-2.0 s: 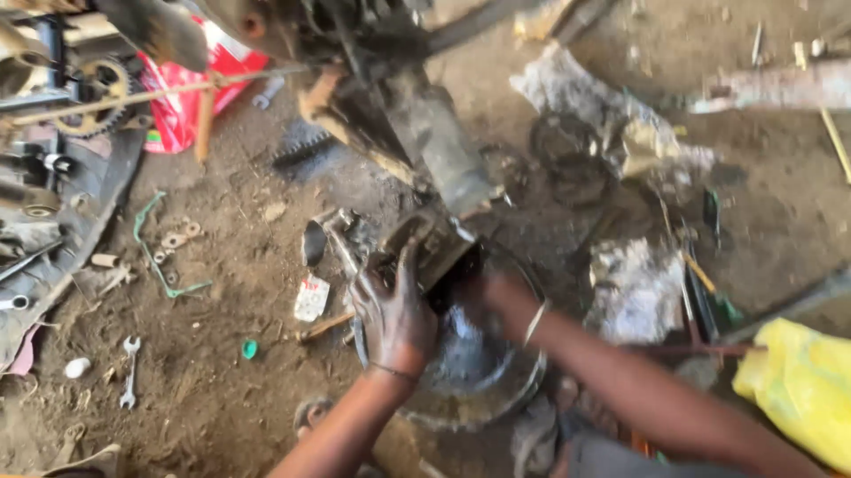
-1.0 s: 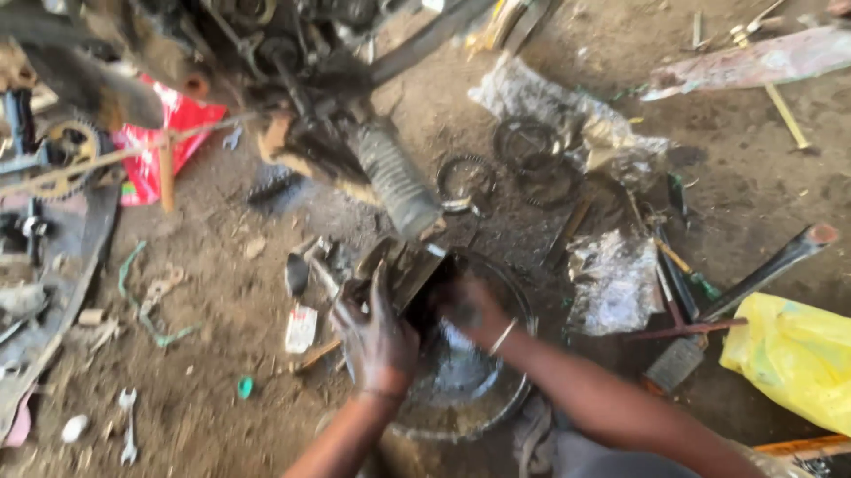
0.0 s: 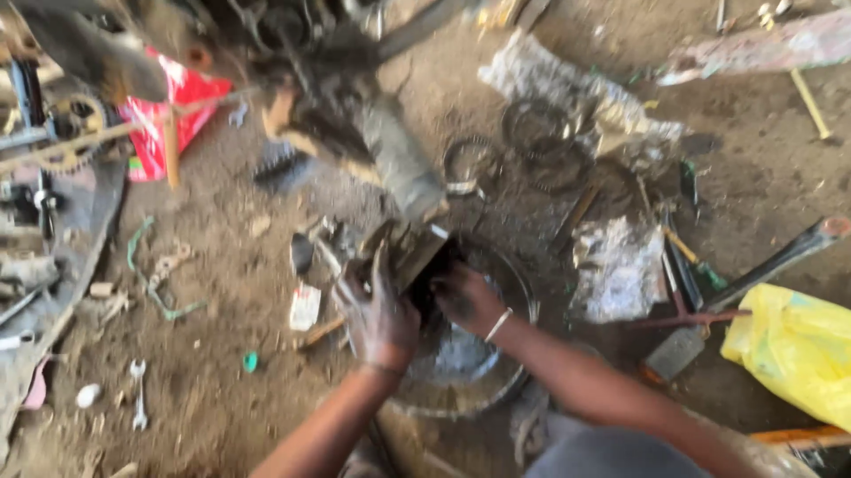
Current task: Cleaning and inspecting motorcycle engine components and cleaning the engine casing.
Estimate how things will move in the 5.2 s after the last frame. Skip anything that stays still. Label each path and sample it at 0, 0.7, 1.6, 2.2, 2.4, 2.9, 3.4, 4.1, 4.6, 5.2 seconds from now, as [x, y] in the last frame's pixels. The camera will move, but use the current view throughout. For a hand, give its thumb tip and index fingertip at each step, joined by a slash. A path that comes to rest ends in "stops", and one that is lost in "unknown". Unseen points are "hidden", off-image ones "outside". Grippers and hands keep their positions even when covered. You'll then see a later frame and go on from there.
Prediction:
cleaning paintbrush: hidden hidden [461, 343] [459, 345] [458, 346] [464, 340] [467, 349] [456, 323] [489, 278] [496, 358]
left hand: [402, 299]/[379, 247] [408, 305]/[384, 244] [411, 314]/[398, 247] [433, 302]/[386, 239] [416, 306]/[392, 245] [408, 297]/[392, 241] [413, 294]/[394, 242] [411, 290]/[384, 239] [465, 237]/[387, 184] [395, 243]/[382, 197]
right hand: [440, 293]/[434, 282] [443, 340]/[434, 328] [481, 350]/[450, 326] [461, 329]/[449, 319] [459, 344]/[449, 335] [471, 337]/[453, 324] [449, 340]/[445, 332] [448, 311]/[440, 307] [461, 276]/[463, 261] [486, 366]/[477, 353]

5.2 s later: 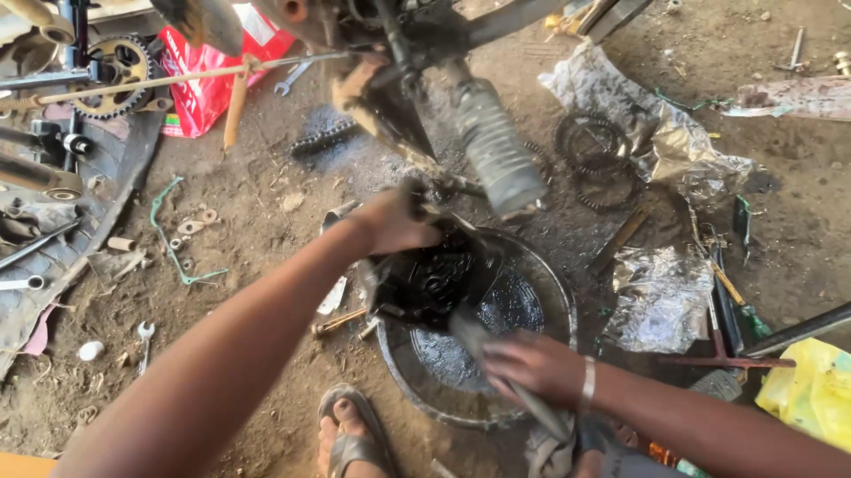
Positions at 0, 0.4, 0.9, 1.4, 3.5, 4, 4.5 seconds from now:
black metal engine casing: [425, 272] [388, 263] [382, 258] [357, 281] [389, 297] [417, 295] [421, 276]
cleaning paintbrush: [505, 372] [487, 340] [469, 352] [486, 331] [505, 323] stops
green-capped plastic bottle of orange liquid: hidden [666, 458] [666, 458] [666, 458] [666, 458] [593, 431] [542, 420]
left hand: [430, 240]/[420, 192] [353, 295]/[330, 227] [322, 283]/[318, 239] [295, 280]/[287, 246] [338, 303]/[319, 291] [358, 284]/[345, 283] [365, 283]/[336, 282]
right hand: [496, 379]/[489, 364] [491, 362]/[469, 336] [463, 365]/[457, 352] [473, 346]/[467, 328] unknown

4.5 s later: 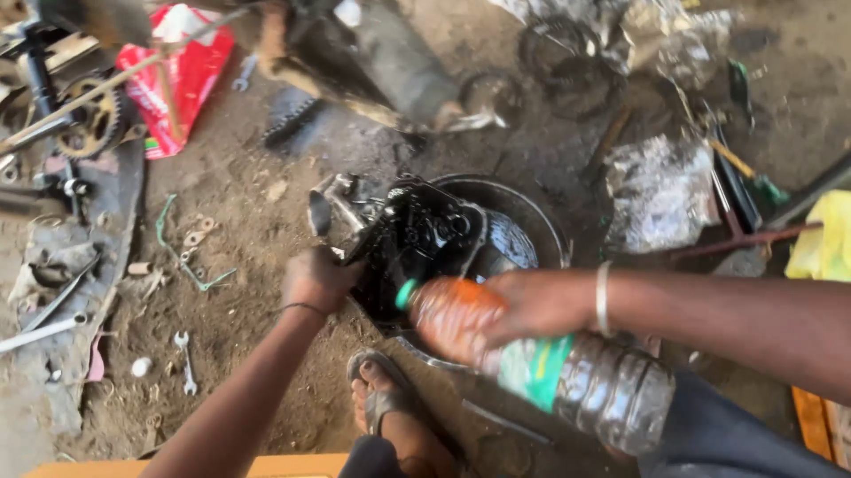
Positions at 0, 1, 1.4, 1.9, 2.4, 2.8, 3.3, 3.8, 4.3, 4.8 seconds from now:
black metal engine casing: [416, 246] [399, 249] [397, 251] [400, 249] [397, 255] [398, 254] [404, 254] [407, 252] [396, 260] [403, 260]
green-capped plastic bottle of orange liquid: [539, 358] [570, 348] [565, 353] [585, 368] [582, 345] [575, 343] [570, 338] [573, 322] [564, 309] [583, 316]
left hand: [362, 266]/[337, 272] [351, 277]/[322, 222] [348, 251]/[331, 204] [343, 289]/[303, 242] [331, 270]/[306, 246] [333, 285]/[308, 238] [350, 262]/[339, 253] [377, 225]/[357, 190] [392, 207]/[374, 185] [373, 240]/[366, 164]
right hand: [479, 347]/[485, 327] [500, 355]/[501, 324] [507, 370]/[505, 342] [518, 378]/[507, 344] [527, 351]/[490, 304] [525, 342]/[487, 285] [520, 332]/[481, 278] [514, 325]/[503, 296] [508, 311]/[502, 280] [514, 292]/[545, 287]

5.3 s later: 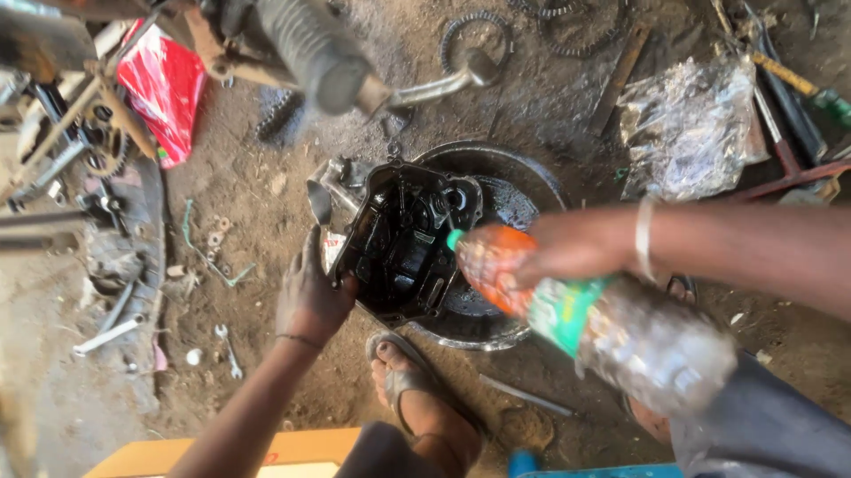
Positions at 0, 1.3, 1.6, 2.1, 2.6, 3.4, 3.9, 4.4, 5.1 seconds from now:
black metal engine casing: [403, 242] [403, 255] [399, 257] [405, 254] [416, 250] [401, 245] [402, 244] [412, 245] [363, 260]
green-capped plastic bottle of orange liquid: [585, 316] [541, 373] [537, 373] [574, 365] [598, 328] [561, 327] [559, 324] [567, 380] [590, 289]
left hand: [349, 280]/[306, 226] [360, 289]/[337, 247] [369, 299]/[334, 240] [407, 304]/[358, 230] [415, 288]/[415, 242] [434, 274]/[420, 244] [446, 302]/[438, 262] [449, 331]/[431, 317] [447, 336]/[442, 259]
right hand: [517, 288]/[551, 290] [476, 364]/[486, 337] [475, 372]/[485, 351] [506, 356]/[517, 335] [536, 285]/[558, 311] [495, 288]/[517, 307] [496, 282]/[521, 308] [513, 339]/[542, 372] [545, 262]/[534, 279]

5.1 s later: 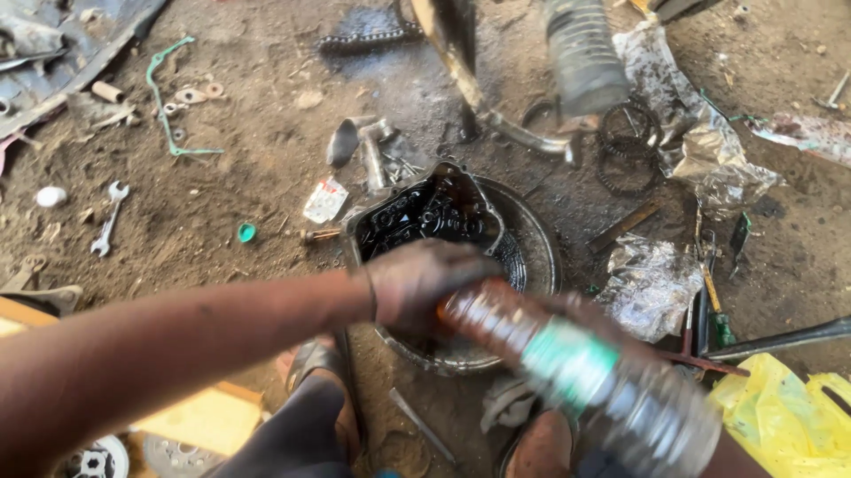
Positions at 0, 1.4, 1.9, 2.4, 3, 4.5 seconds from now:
black metal engine casing: [423, 226] [431, 231] [421, 238] [425, 237] [426, 243] [436, 236]
green-capped plastic bottle of orange liquid: [578, 365] [695, 270] [722, 273] [736, 279] [695, 263] [612, 260]
left hand: [456, 339]/[507, 276] [430, 306]/[466, 276] [439, 298]/[470, 266] [447, 302]/[450, 286] [416, 314]/[412, 307] [386, 316]/[411, 299]
right hand: [560, 326]/[525, 331] [590, 276]/[606, 252] [616, 266]/[619, 244] [634, 267]/[642, 250] [632, 281]/[633, 262] [550, 285]/[545, 264]

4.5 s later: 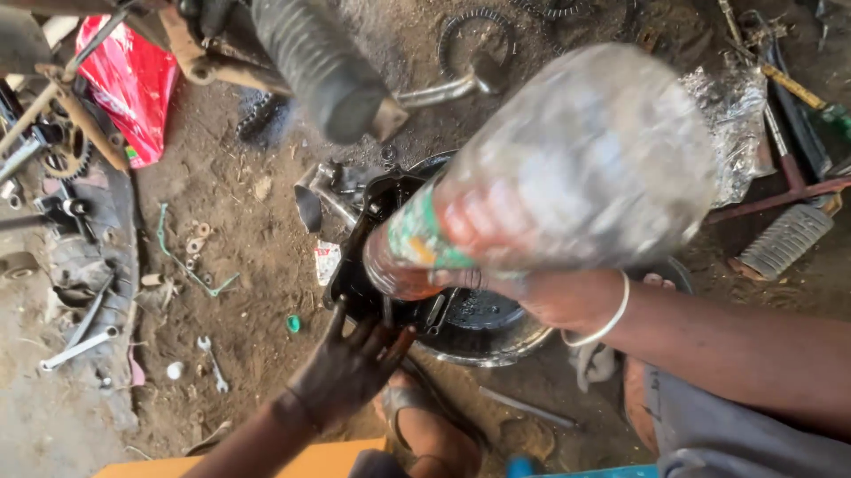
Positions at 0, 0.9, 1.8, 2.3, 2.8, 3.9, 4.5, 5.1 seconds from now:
black metal engine casing: [386, 259] [391, 264] [366, 252] [361, 255] [374, 255] [368, 265] [373, 266] [361, 269]
cleaning paintbrush: [479, 296] [479, 296] [479, 296] [479, 296] [479, 296] [464, 304] [384, 292] [375, 298]
green-capped plastic bottle of orange liquid: [525, 193] [673, 104] [661, 204] [530, 194] [599, 178] [553, 206] stops
left hand: [382, 357]/[397, 329] [334, 312]/[331, 290] [323, 278]/[333, 225] [317, 276]/[324, 220] [324, 266]/[333, 219] [322, 269]/[328, 218] [338, 243]/[335, 226] [316, 261]/[315, 243]
right hand: [474, 263]/[432, 265] [687, 90]/[645, 81] [746, 242]/[702, 268] [500, 216]/[535, 131] [577, 217]/[591, 175] [493, 307]/[476, 304] [384, 272]/[378, 262] [384, 285]/[379, 272]

